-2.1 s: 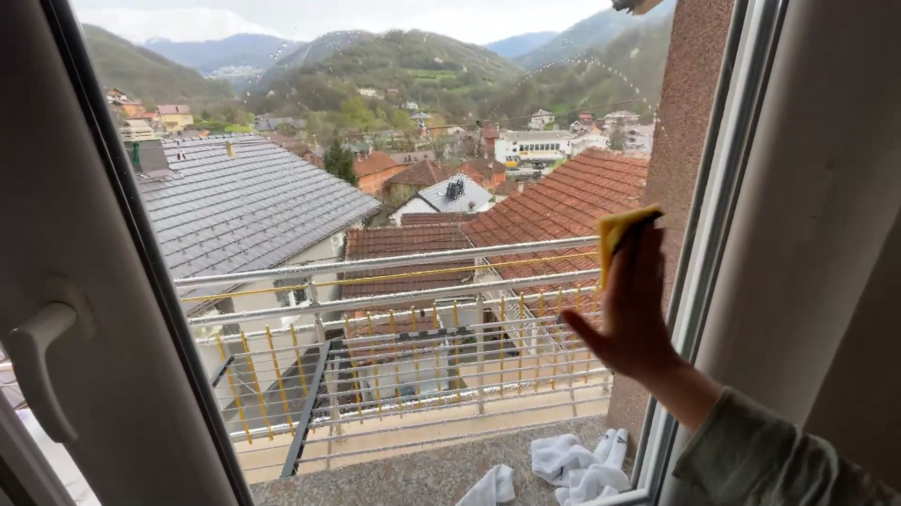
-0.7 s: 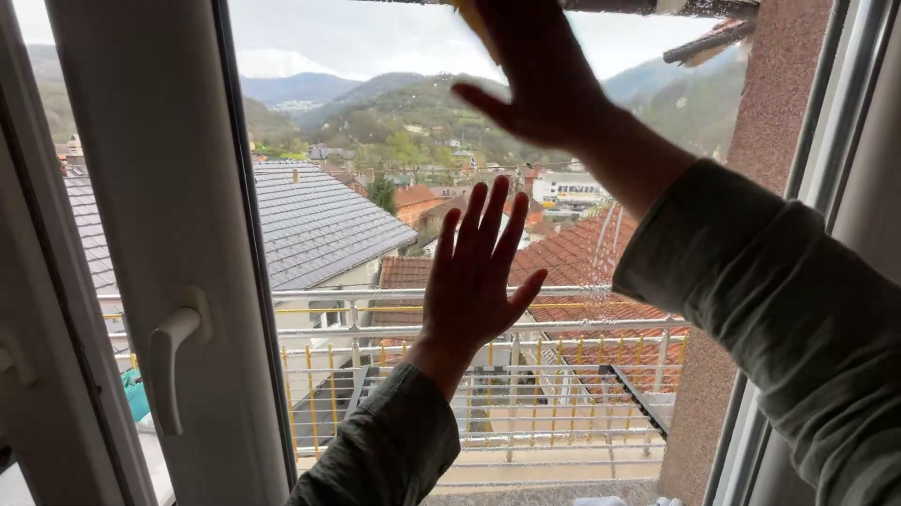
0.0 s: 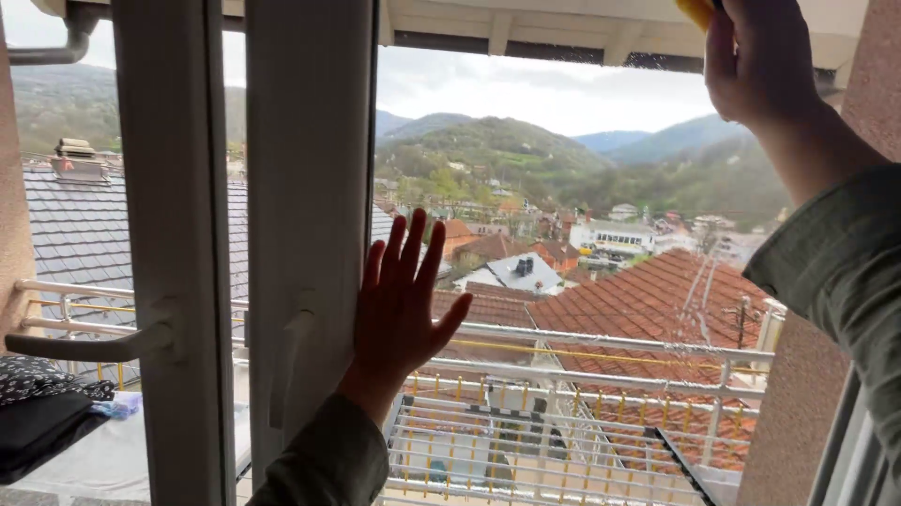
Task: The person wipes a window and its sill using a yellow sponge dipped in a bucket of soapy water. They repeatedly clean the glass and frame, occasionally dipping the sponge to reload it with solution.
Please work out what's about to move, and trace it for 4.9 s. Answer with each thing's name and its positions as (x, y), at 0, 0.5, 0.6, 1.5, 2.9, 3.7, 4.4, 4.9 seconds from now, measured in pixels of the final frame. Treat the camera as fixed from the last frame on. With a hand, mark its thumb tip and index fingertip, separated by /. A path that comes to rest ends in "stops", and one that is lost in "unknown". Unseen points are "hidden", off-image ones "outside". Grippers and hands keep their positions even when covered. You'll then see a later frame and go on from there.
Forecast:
yellow sponge with dark scouring pad: (695, 11) (430, 51) (441, 164) hidden hidden (881, 282) (835, 326) (646, 496)
left hand: (471, 293)/(441, 223) (469, 296)/(440, 226) (471, 301)/(439, 228) (467, 296)/(434, 226) (623, 269)/(605, 190) (628, 289)/(597, 211) (580, 479)/(572, 419) (584, 482)/(571, 421)
right hand: (720, 19)/(715, 20) (457, 81)/(415, 43) (476, 175)/(433, 163) (542, 43)/(547, 54) unknown

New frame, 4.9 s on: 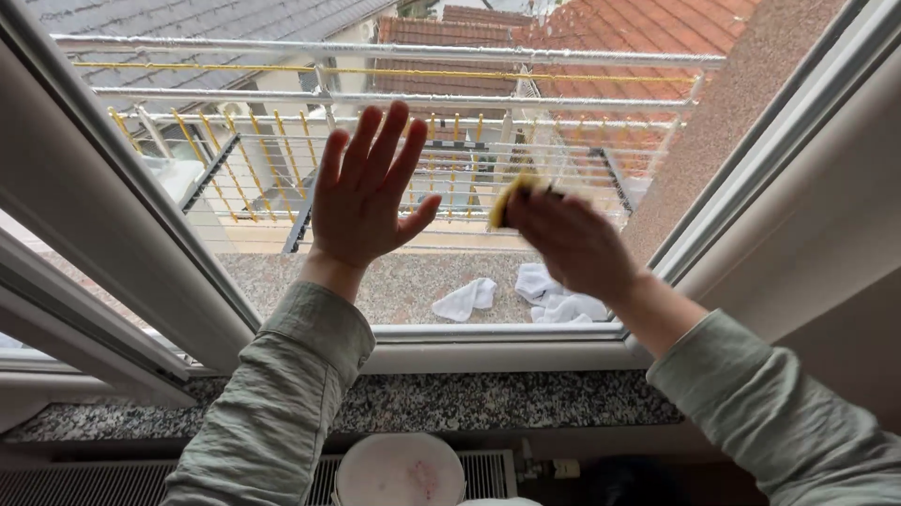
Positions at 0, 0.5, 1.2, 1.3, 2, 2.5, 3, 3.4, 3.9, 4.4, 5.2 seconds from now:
yellow sponge with dark scouring pad: (518, 201) (694, 117) (607, 328) (588, 329) (603, 350) (506, 352) (350, 348) (284, 349) (280, 427) (403, 477) (411, 459)
left hand: (442, 192)/(425, 122) (441, 197)/(420, 122) (445, 197)/(417, 123) (445, 197)/(417, 128) (445, 193)/(419, 144) (380, 294)/(342, 244) (216, 417)/(174, 372) (162, 431)/(119, 387) (150, 438)/(116, 392) (183, 442)/(161, 395) (220, 474)/(196, 425)
right hand: (551, 232)/(515, 215) (707, 160)/(698, 120) (576, 348)/(612, 323) (543, 356)/(579, 335) (609, 372)/(606, 346) (509, 360)/(507, 346) (364, 360)/(351, 345) (294, 352)/(285, 347) (285, 430)/(284, 420) (402, 492)/(409, 482) (400, 444)/(400, 449)

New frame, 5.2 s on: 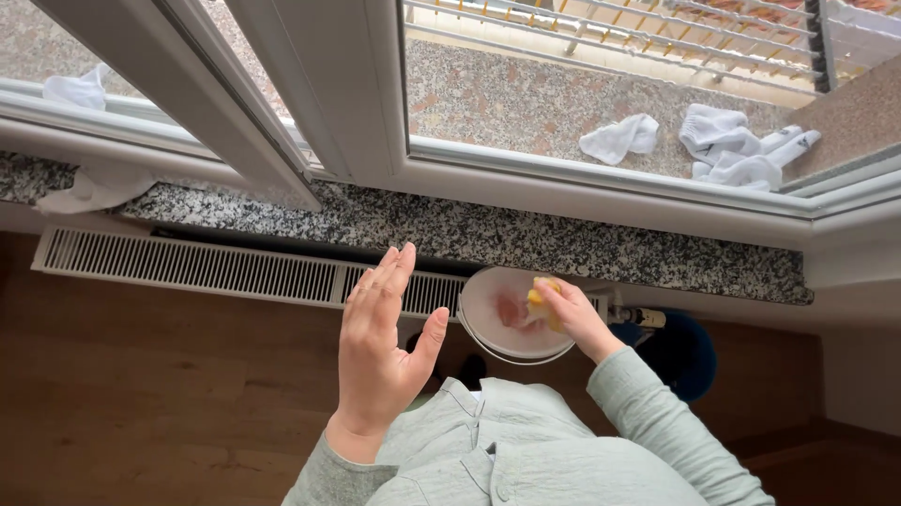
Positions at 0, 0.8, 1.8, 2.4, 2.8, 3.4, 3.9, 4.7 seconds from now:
yellow sponge with dark scouring pad: (543, 299) (558, 281) (528, 242) (683, 191) (718, 199) (624, 189) (774, 213) outside
left hand: (441, 310)/(410, 254) (514, 346)/(486, 292) (540, 270)/(536, 231) (513, 255)/(506, 213) (552, 246)/(551, 204) (557, 240)/(559, 196) (588, 247)/(584, 202) (845, 284)/(845, 238)
right hand: (538, 285)/(527, 287) (561, 290)/(558, 272) (549, 266)/(538, 236) (673, 197)/(688, 189) (713, 206)/(722, 195) (623, 199)/(625, 186) (771, 223)/(778, 209) outside

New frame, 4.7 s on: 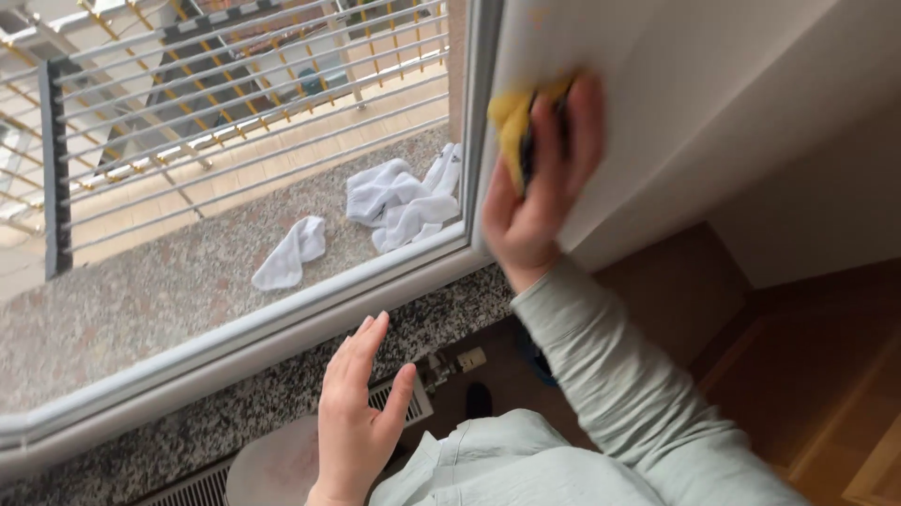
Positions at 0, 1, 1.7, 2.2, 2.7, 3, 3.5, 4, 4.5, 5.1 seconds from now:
yellow sponge with dark scouring pad: (524, 129) (511, 238) (542, 220) (508, 288) (519, 241) (505, 235) (449, 298) (479, 218) (445, 259) (454, 264)
left hand: (407, 368)/(385, 322) (430, 351)/(411, 305) (461, 361)/(445, 319) (475, 374)/(460, 330) (447, 388)/(427, 345) (456, 382)/(437, 340) (456, 374)/(438, 333) (407, 385)/(383, 345) (378, 388)/(360, 350) (344, 402)/(332, 366)
right hand: (506, 171)/(541, 117) (502, 252)/(535, 219) (546, 241)/(558, 198) (515, 293)/(517, 268) (528, 242)/(536, 223) (498, 254)/(526, 227) (461, 287)/(453, 288) (472, 241)/(488, 205) (448, 280)/(445, 255) (454, 292)/(456, 259)

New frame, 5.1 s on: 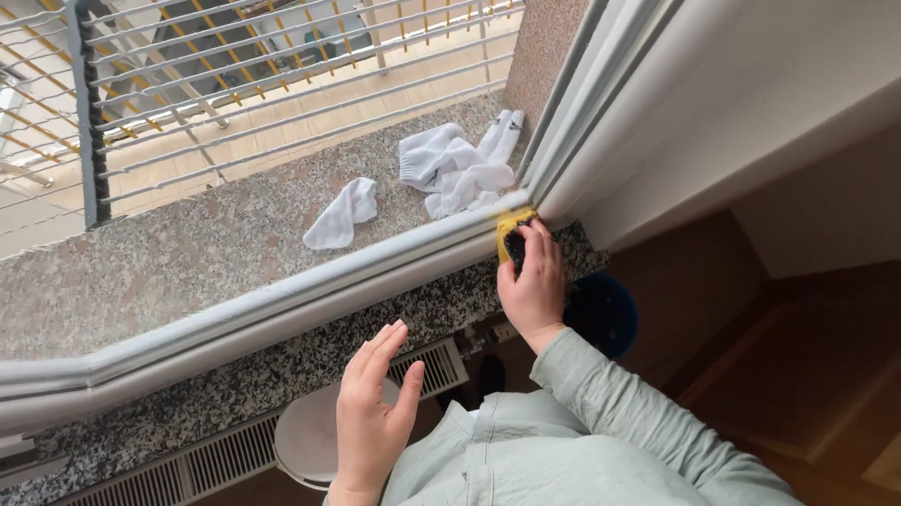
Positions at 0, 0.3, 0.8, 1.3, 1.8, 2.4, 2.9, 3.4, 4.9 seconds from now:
yellow sponge with dark scouring pad: (515, 236) (500, 250) (516, 229) (486, 281) (533, 228) (536, 233) (537, 220) (519, 227) (545, 244)
left hand: (419, 366)/(406, 330) (424, 370)/(414, 333) (385, 396)/(373, 362) (483, 287)/(459, 248) (538, 221)/(519, 207) (534, 223)/(522, 239) (536, 221)/(535, 222) (518, 229)/(515, 233) (527, 223)/(516, 245)
right hand: (513, 264)/(518, 230) (517, 271)/(507, 243) (522, 264)/(519, 235) (499, 296)/(489, 264) (554, 262)/(541, 251) (539, 264)/(535, 259) stops

